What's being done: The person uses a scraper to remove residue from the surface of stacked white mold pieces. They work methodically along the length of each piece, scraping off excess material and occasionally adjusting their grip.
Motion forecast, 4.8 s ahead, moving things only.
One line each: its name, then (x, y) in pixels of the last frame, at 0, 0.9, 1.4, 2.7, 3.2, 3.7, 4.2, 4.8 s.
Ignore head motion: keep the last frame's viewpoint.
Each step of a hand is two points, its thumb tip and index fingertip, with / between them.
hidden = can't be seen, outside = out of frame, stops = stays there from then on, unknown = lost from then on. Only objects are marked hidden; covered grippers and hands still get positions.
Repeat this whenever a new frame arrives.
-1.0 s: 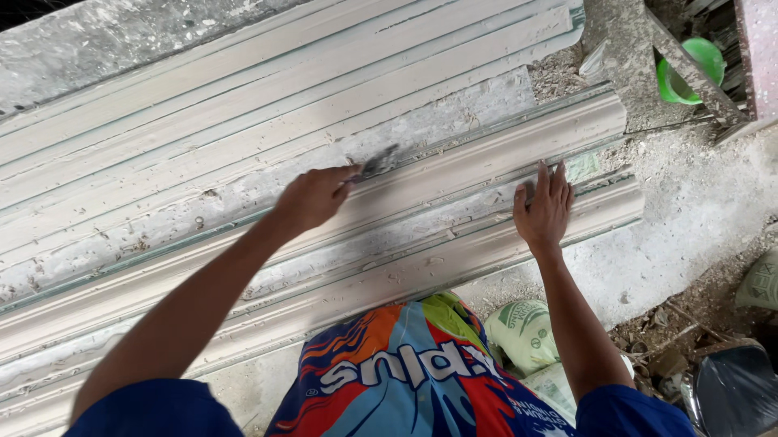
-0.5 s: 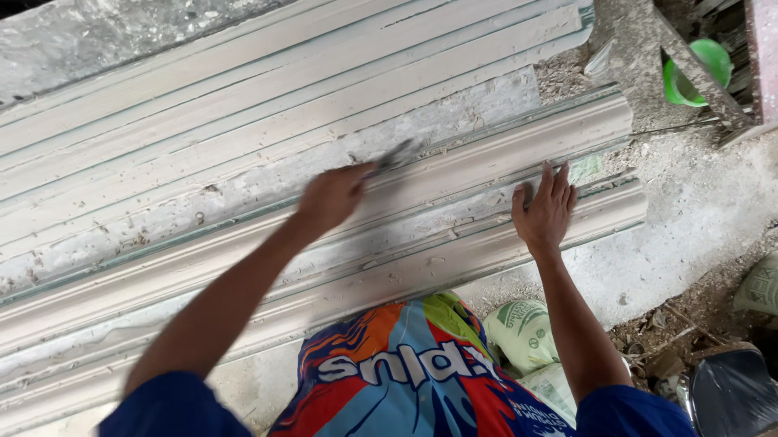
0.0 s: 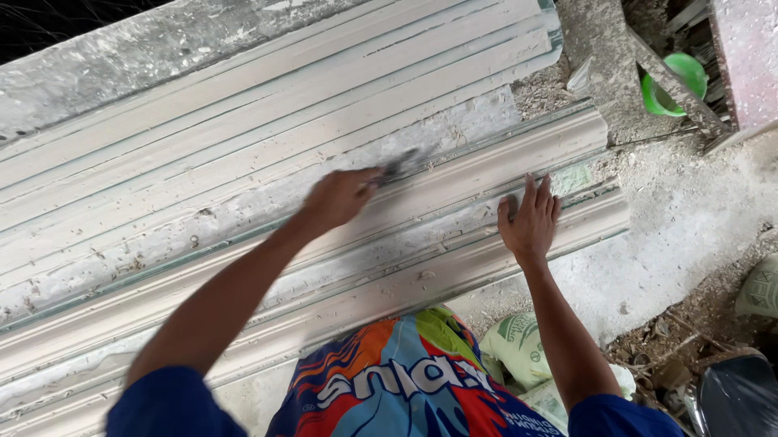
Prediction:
metal scraper: (394, 168) (407, 168) (412, 169) (428, 171) (424, 155) (417, 159) (438, 147) (458, 161)
left hand: (372, 188)/(382, 172) (376, 185)/(389, 171) (378, 188)/(391, 175) (401, 194)/(404, 192) (401, 171)/(408, 157) (393, 172)/(398, 164) (410, 160)/(414, 155) (413, 184)/(441, 170)

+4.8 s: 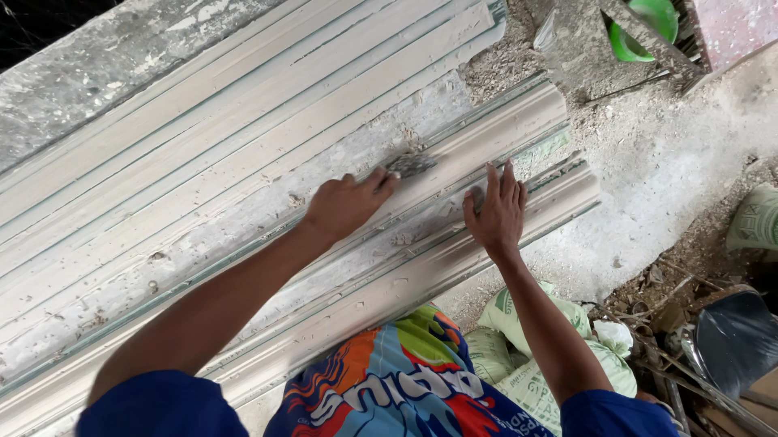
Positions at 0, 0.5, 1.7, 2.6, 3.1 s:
metal scraper: (406, 166) (412, 163) (459, 141) (554, 76) (273, 279)
left hand: (363, 197)/(390, 178) (370, 189)/(398, 168) (427, 164)/(442, 155) (519, 101)/(542, 84) (279, 310)/(264, 287)
right hand: (467, 194)/(489, 165) (465, 197)/(489, 165) (468, 196)/(494, 166) (472, 195)/(497, 165) (456, 185)/(469, 157)

